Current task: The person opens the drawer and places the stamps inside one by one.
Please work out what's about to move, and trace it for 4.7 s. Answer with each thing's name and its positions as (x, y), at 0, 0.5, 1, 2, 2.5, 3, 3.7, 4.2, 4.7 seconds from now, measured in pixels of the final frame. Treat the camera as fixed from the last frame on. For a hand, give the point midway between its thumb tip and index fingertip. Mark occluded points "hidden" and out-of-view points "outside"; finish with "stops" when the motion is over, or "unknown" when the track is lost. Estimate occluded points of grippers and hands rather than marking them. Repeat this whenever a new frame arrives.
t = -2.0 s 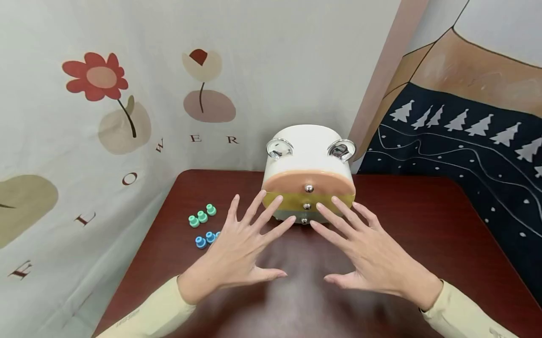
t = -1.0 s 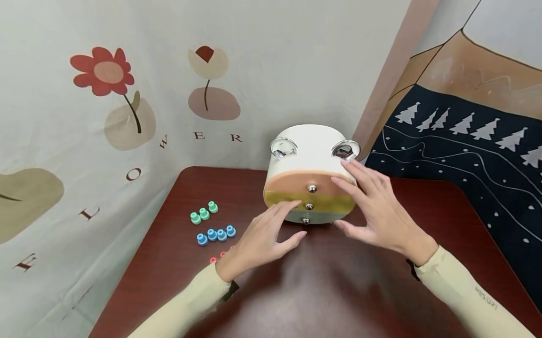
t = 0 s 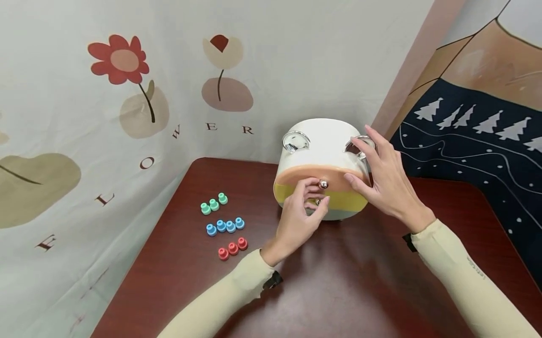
peach drawer with silver knob: (324, 177) (324, 177) (325, 177) (325, 186) (325, 194) (325, 200) stops
left hand: (319, 191) (321, 185) (320, 185) (320, 201) (320, 217) (321, 229) (312, 238) (270, 246) (250, 237)
right hand: (344, 158) (340, 160) (340, 164) (342, 166) (344, 174) (347, 184) stops

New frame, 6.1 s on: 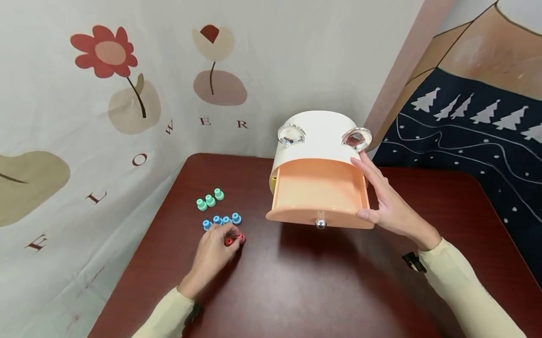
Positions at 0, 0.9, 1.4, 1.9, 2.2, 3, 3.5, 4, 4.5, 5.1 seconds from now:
small red stamp: (240, 238) (253, 207) (276, 191) (294, 189) (298, 186) stops
left hand: (233, 241) (241, 208) (265, 190) (286, 186) (291, 182) (286, 186) (256, 195) (243, 213) (231, 228) (225, 239)

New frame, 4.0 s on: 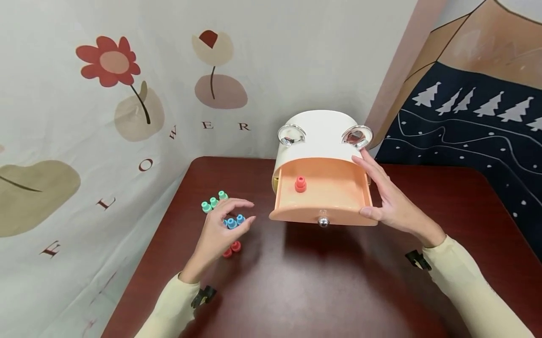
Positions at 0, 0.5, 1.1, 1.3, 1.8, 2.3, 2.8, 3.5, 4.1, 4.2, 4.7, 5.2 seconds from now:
small red stamp: (235, 246) (235, 246) (235, 246) (235, 246) (238, 246) (240, 248) (242, 240) (250, 214) (269, 198) (275, 196) (299, 194) (312, 195)
left hand: (246, 214) (235, 229) (229, 240) (229, 244) (229, 247) (231, 249) (232, 240) (239, 212) (259, 194) (263, 194) (289, 191) (304, 193)

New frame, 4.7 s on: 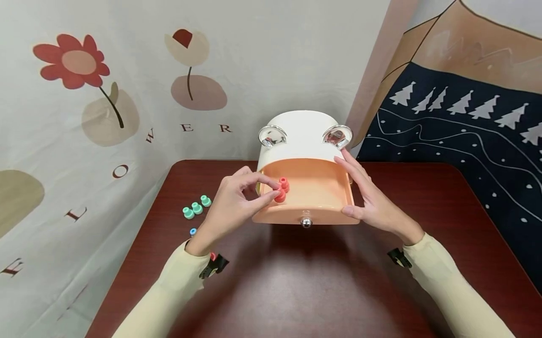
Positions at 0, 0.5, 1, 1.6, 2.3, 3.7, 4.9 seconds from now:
small red stamp: (279, 195) (293, 196) (299, 197) stops
left hand: (270, 192) (286, 194) (292, 197) (287, 187) (247, 199) (205, 253) (202, 261)

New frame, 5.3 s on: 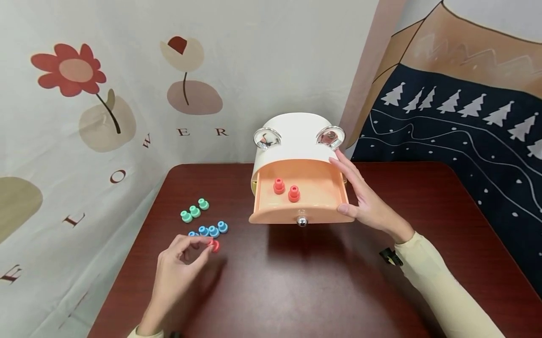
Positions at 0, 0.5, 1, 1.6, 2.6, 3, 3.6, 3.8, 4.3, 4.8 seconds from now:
small red stamp: (214, 245) (228, 222) (243, 198) (276, 177) (302, 179) stops
left hand: (204, 247) (216, 220) (228, 197) (263, 173) (291, 175) (294, 178) (286, 176) (279, 180) (278, 207) (283, 229)

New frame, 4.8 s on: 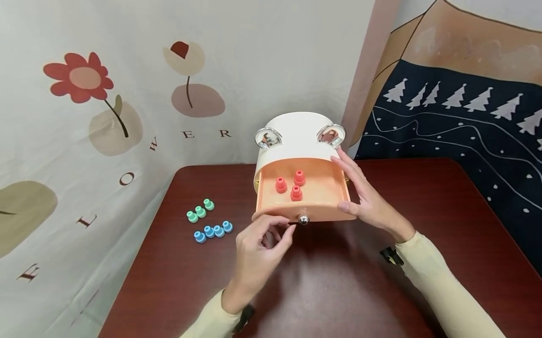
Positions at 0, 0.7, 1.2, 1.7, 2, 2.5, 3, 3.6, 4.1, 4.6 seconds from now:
peach drawer with silver knob: (304, 191) (304, 189) (302, 183) (301, 174) stops
left hand: (283, 226) (297, 222) (296, 203) (294, 186) (293, 181) (289, 185) (296, 197) (297, 196) (298, 204) (300, 218)

